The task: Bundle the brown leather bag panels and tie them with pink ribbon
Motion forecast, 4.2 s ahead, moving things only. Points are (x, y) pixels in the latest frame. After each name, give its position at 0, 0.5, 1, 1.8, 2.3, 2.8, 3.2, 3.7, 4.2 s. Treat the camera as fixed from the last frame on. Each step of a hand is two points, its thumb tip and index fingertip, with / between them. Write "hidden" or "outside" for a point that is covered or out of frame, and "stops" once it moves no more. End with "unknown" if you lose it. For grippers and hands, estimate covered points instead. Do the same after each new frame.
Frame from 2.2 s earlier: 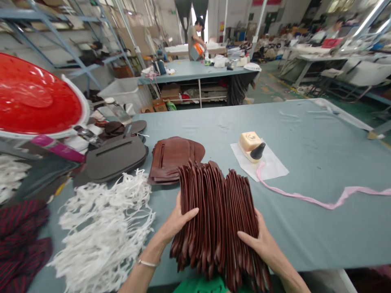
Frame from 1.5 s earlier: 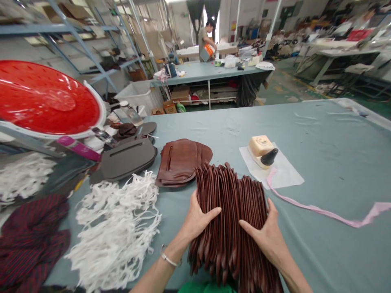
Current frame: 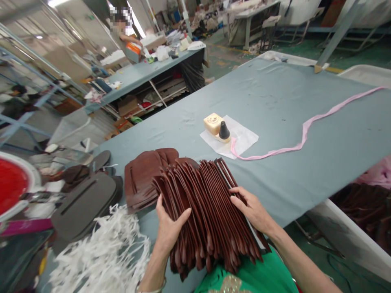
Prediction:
large bundle of brown leather bag panels: (208, 213) (205, 215) (204, 216) (203, 216) (202, 216) (201, 216) (200, 216) stops
right hand: (234, 197)/(230, 194) (230, 203)/(228, 196) (227, 206)/(226, 199) (225, 208)/(218, 203) (219, 213)/(218, 207) (220, 211)/(214, 205) (218, 212)/(214, 202) (216, 207)/(215, 206) (213, 206)/(210, 198)

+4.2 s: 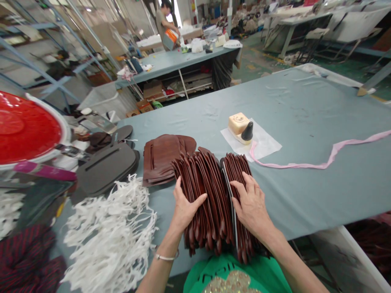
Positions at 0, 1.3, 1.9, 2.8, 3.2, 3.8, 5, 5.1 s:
right hand: (235, 196)/(232, 188) (222, 197)/(223, 189) (220, 196)/(220, 189) (213, 194)/(218, 187) (217, 193)/(218, 185) (208, 195)/(212, 193) (212, 193)/(211, 188) (208, 193)/(211, 191)

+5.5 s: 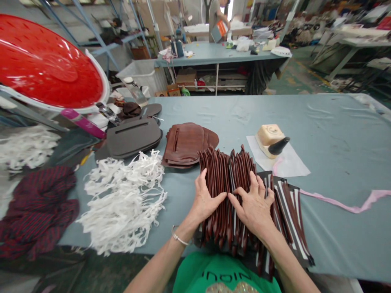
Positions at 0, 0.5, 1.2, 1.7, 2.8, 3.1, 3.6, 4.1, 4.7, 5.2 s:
left hand: (223, 193)/(206, 170) (222, 192)/(207, 170) (220, 191)/(207, 170) (222, 192)/(207, 170) (219, 190)/(206, 171) (218, 191)/(206, 171) (220, 190)/(206, 171) (215, 188)/(206, 171) (208, 187)/(202, 171) (213, 189)/(199, 171)
right hand: (231, 195)/(237, 194) (240, 198)/(239, 184) (232, 201)/(233, 193) (228, 201)/(238, 193) (225, 199)/(234, 196) (229, 201)/(233, 196) (226, 197)/(229, 195) (228, 199)/(231, 193) (220, 196)/(227, 194) (223, 202)/(232, 193)

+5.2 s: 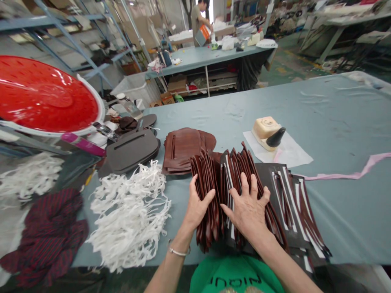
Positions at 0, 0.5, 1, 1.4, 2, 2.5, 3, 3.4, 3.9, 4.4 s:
left hand: (212, 192)/(197, 175) (210, 198)/(191, 177) (214, 200)/(198, 177) (213, 201)/(198, 177) (214, 202)/(199, 177) (213, 202)/(197, 177) (212, 202)/(197, 178) (209, 202)/(195, 179) stops
right hand: (224, 204)/(232, 193) (232, 203)/(230, 192) (237, 200)/(239, 201) (235, 200)/(239, 200) (228, 200)/(235, 199) (244, 199)/(243, 192) (227, 195)/(232, 196) (249, 193)/(245, 191) (229, 193)/(227, 181) (233, 191)/(232, 178)

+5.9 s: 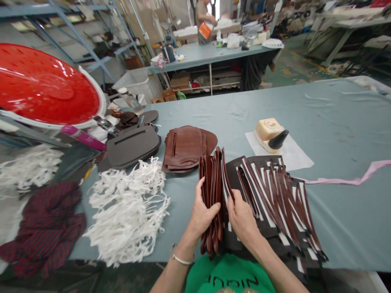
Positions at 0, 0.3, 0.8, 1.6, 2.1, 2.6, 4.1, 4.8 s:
large bundle of brown leather bag panels: (253, 207) (252, 208) (250, 207) (250, 208) (250, 208) (249, 209) stops
left hand: (218, 202)/(204, 178) (215, 198)/(203, 179) (213, 198)/(201, 180) (217, 200)/(203, 180) (215, 199)/(202, 181) (210, 199)/(201, 182) (215, 204)/(205, 184) (215, 207)/(209, 185)
right hand: (231, 198)/(227, 195) (223, 200)/(224, 192) (238, 199)/(242, 179) (222, 200)/(223, 201) (230, 201)/(225, 189) (224, 204)/(223, 199) (230, 205)/(230, 202) (235, 204)/(239, 202)

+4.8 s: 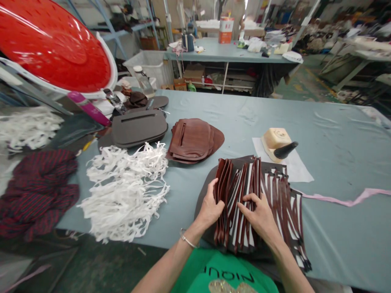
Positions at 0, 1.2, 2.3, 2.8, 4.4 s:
large bundle of brown leather bag panels: (252, 209) (251, 209) (251, 214) (260, 214) (221, 189)
left hand: (220, 202)/(217, 179) (227, 202)/(220, 181) (219, 189)/(207, 181) (229, 187)/(217, 178) (197, 172)/(194, 165)
right hand: (241, 202)/(245, 201) (237, 193)/(248, 199) (304, 217)/(302, 224) (299, 209)/(292, 207) (264, 179)/(252, 180)

